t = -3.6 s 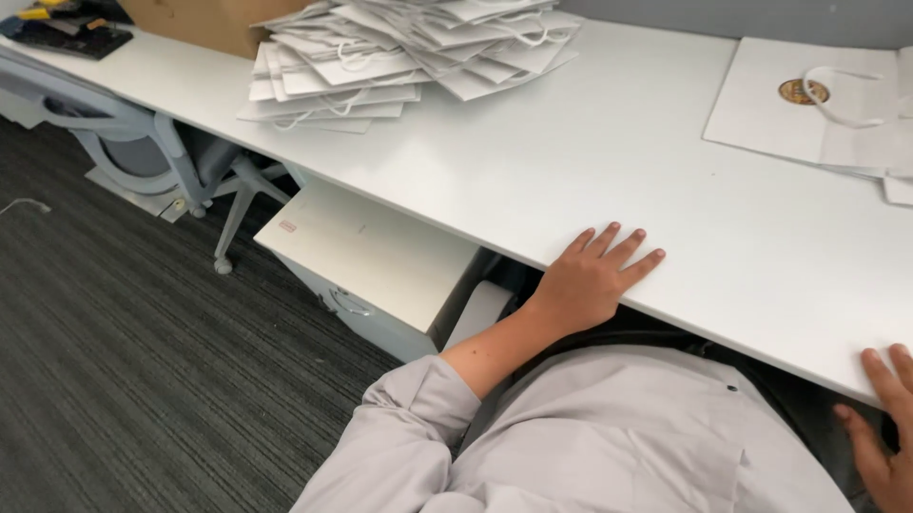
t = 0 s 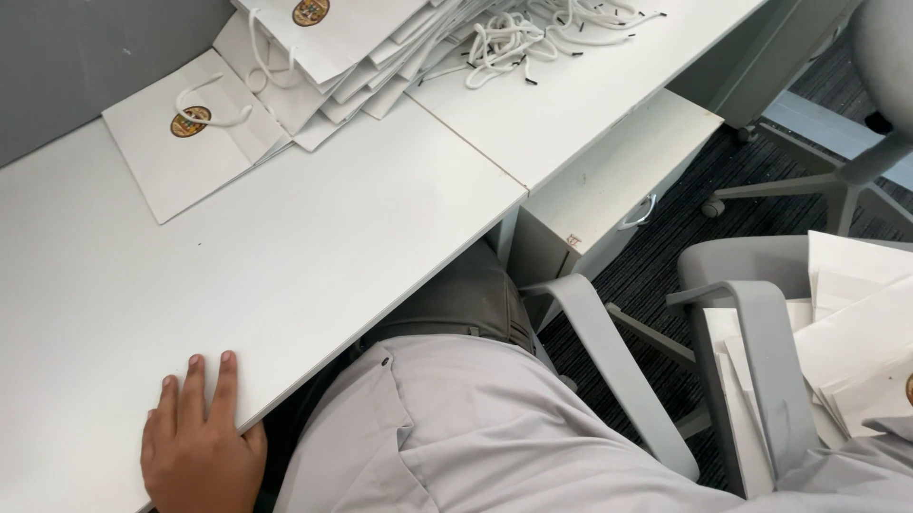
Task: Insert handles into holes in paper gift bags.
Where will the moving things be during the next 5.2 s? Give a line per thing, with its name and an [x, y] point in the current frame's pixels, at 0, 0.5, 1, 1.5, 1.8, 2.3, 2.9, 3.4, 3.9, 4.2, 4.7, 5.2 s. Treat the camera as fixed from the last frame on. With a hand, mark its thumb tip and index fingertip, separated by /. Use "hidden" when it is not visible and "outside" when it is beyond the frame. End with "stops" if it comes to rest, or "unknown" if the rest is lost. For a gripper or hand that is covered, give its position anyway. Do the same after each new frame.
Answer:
white paper gift bag with logo: [856, 349] [787, 258] [707, 150] [87, 346] [79, 411] [161, 351] [241, 355] [262, 331] [248, 320] stops
stack of white paper gift bags: hidden hidden hidden [371, 270] [354, 297] [249, 417] hidden hidden hidden hidden hidden hidden
left hand: [237, 408]/[223, 361] [238, 408]/[224, 358] [290, 427]/[275, 337] [212, 441]/[264, 367] [175, 494]/[216, 426] [56, 451]/[61, 413] [123, 362]/[74, 354] [176, 357]/[112, 326] [190, 398]/[186, 358] [186, 404]/[182, 363] [179, 409]/[175, 368] [177, 406]/[174, 369]

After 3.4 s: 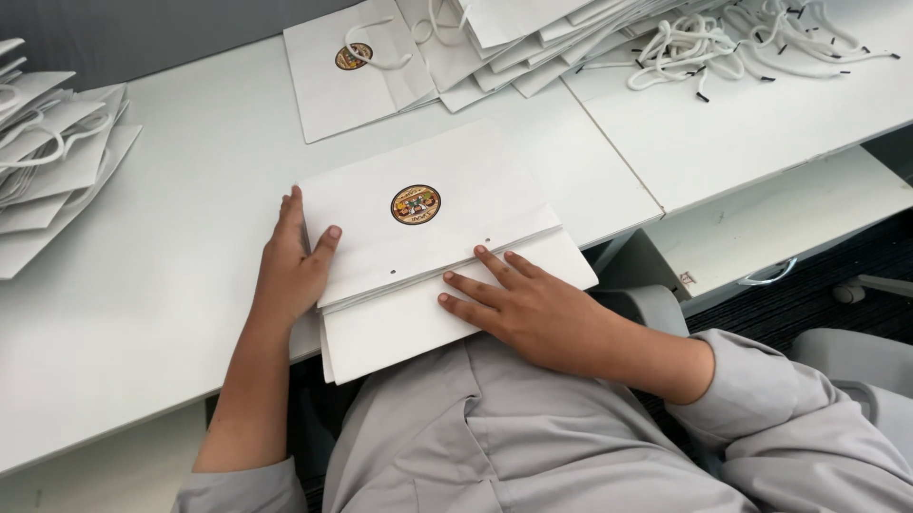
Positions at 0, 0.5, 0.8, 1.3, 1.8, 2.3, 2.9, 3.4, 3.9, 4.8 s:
white paper gift bag with logo: [425, 228] [429, 210] [429, 210] [429, 210] [429, 210] [429, 210] [429, 210] [429, 210] [429, 210] [436, 208]
white cord handle with black tips: hidden hidden hidden hidden hidden outside [472, 84] [396, 163] [613, 131] [562, 157]
white cord handle with black tips: hidden hidden hidden hidden hidden outside [471, 115] [353, 190] [214, 237] [263, 266]
left hand: [335, 231]/[294, 190] [341, 268]/[344, 235] [338, 271]/[342, 237] [333, 272]/[337, 239] [332, 270]/[335, 239] [328, 273]/[330, 240] [374, 247]/[331, 173] [314, 183]/[330, 169] [177, 225]/[192, 211] [349, 335]/[369, 280]
right hand: [485, 333]/[445, 298] [684, 39]/outside outside [669, 29]/[675, 12] [665, 52]/[669, 39] outside [511, 22]/[505, 15] [439, 139]/[429, 136] [624, 94]/[616, 75] [589, 296]/[546, 182]

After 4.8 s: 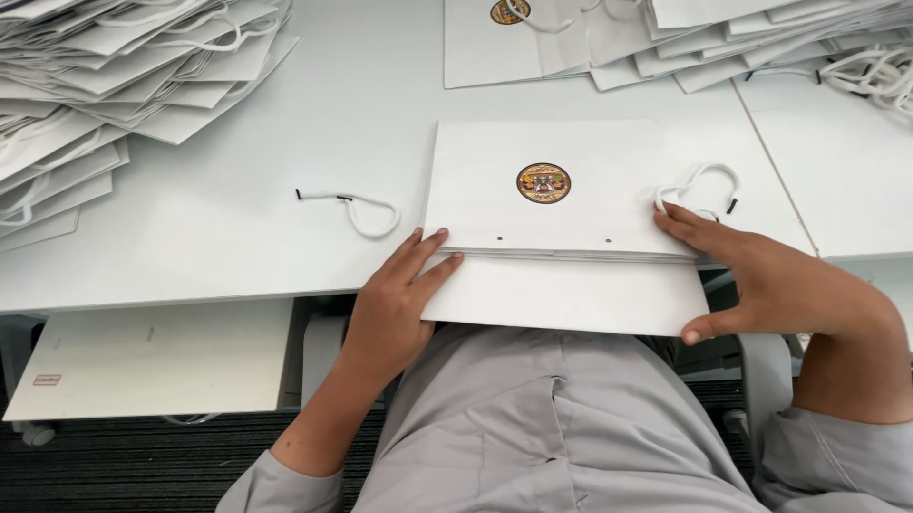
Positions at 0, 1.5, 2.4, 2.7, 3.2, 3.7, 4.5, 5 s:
white paper gift bag with logo: [553, 207] [558, 211] [555, 273] [553, 265] [550, 255] [556, 251] [557, 260] [554, 258]
white cord handle with black tips: [702, 180] [702, 180] [849, 167] [734, 140] [703, 163] [700, 190] [703, 234] [704, 237]
left hand: [425, 305]/[462, 258] [444, 308]/[465, 271] [547, 369]/[547, 300] [548, 350]/[544, 313] [495, 323]/[540, 299] [530, 336]/[565, 310] [575, 355]/[574, 341] [582, 344]/[560, 349]
right hand: [677, 341]/[666, 209] [738, 303]/[689, 238] [856, 238]/[886, 147] [764, 176]/[788, 131] [722, 211]/[707, 183] [730, 225]/[728, 214] [663, 334]/[645, 325] [668, 348]/[646, 327]

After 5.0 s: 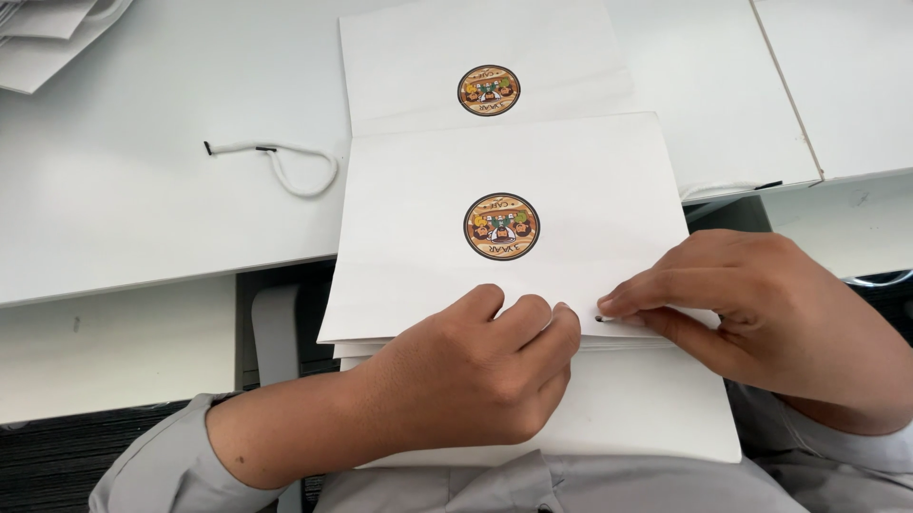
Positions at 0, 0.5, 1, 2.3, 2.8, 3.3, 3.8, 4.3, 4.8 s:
white paper gift bag with logo: [506, 239] [508, 241] [507, 238] [513, 235] [516, 232] [516, 233] [518, 236] [519, 232] [523, 229]
white cord handle with black tips: [688, 202] [690, 204] [689, 203] [699, 200] [705, 200] [707, 201] [707, 203] [712, 205] [718, 204]
left hand: [541, 341]/[516, 348] [546, 343]/[532, 348] [565, 334]/[549, 323] [579, 326]/[566, 325] [592, 316]/[567, 324] [590, 323]/[567, 329] [593, 331]/[574, 334] [598, 315]/[566, 314] [593, 319]/[577, 324]
right hand: [642, 330]/[618, 307] [623, 318]/[614, 302] [628, 336]/[618, 303] [628, 315]/[616, 295] [632, 312]/[620, 291] [627, 318]/[624, 296] [628, 318]/[622, 298] [633, 305]/[617, 284] [633, 301]/[623, 282]

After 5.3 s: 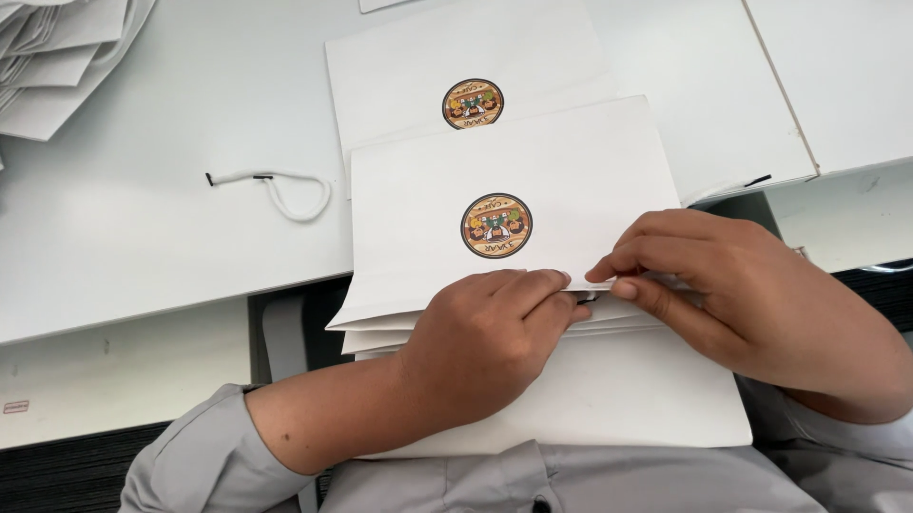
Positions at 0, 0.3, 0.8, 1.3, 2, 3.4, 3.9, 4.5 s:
white paper gift bag with logo: [505, 228] [510, 226] [512, 230] [505, 234] [520, 241] [494, 247] stops
white cord handle with black tips: [692, 201] [694, 203] [666, 258] [708, 121] [527, 198] [477, 296] [470, 294] [491, 283]
left hand: [583, 318]/[553, 309] [590, 323]/[552, 313] [555, 315]/[551, 311] [490, 334]/[493, 301] [425, 321]/[430, 298] [426, 345]/[421, 345] stops
right hand: [620, 298]/[615, 284] [617, 290]/[629, 282] [682, 236]/[687, 238] [901, 116]/[811, 62] [549, 242]/[529, 195] [500, 314]/[486, 296] [491, 304]/[476, 291] [493, 300]/[481, 289]

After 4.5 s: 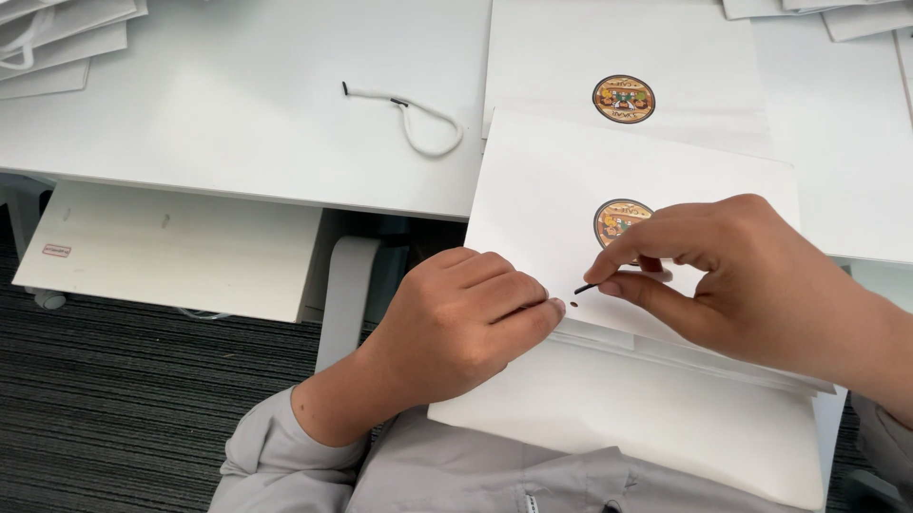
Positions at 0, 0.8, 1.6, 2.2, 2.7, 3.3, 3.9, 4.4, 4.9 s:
white paper gift bag with logo: [635, 239] [636, 238] [627, 228] [631, 224] [630, 229] [646, 228] [646, 228] [646, 228] [642, 217]
white cord handle with black tips: [635, 274] [614, 287] [616, 289] [617, 291] [647, 265] [682, 234] stops
white cord handle with black tips: [417, 121] [417, 121] [417, 121] [417, 121] [417, 121] [417, 121] [437, 139] [849, 391] [802, 344]
left hand: [550, 313]/[544, 312] [552, 316]/[544, 314] [584, 308]/[555, 308] [547, 313]/[543, 306] [560, 312]/[546, 301] [522, 251]/[505, 227] [443, 158]/[443, 160] [854, 436]/[821, 396] [667, 336]/[679, 287]
right hand: [612, 293]/[599, 279] [597, 313]/[591, 299] [604, 304]/[590, 279] [603, 317]/[599, 287] [615, 288]/[640, 280] [772, 324]/[773, 211] [779, 363]/[787, 229] [798, 394]/[772, 320] [855, 356]/[842, 342]

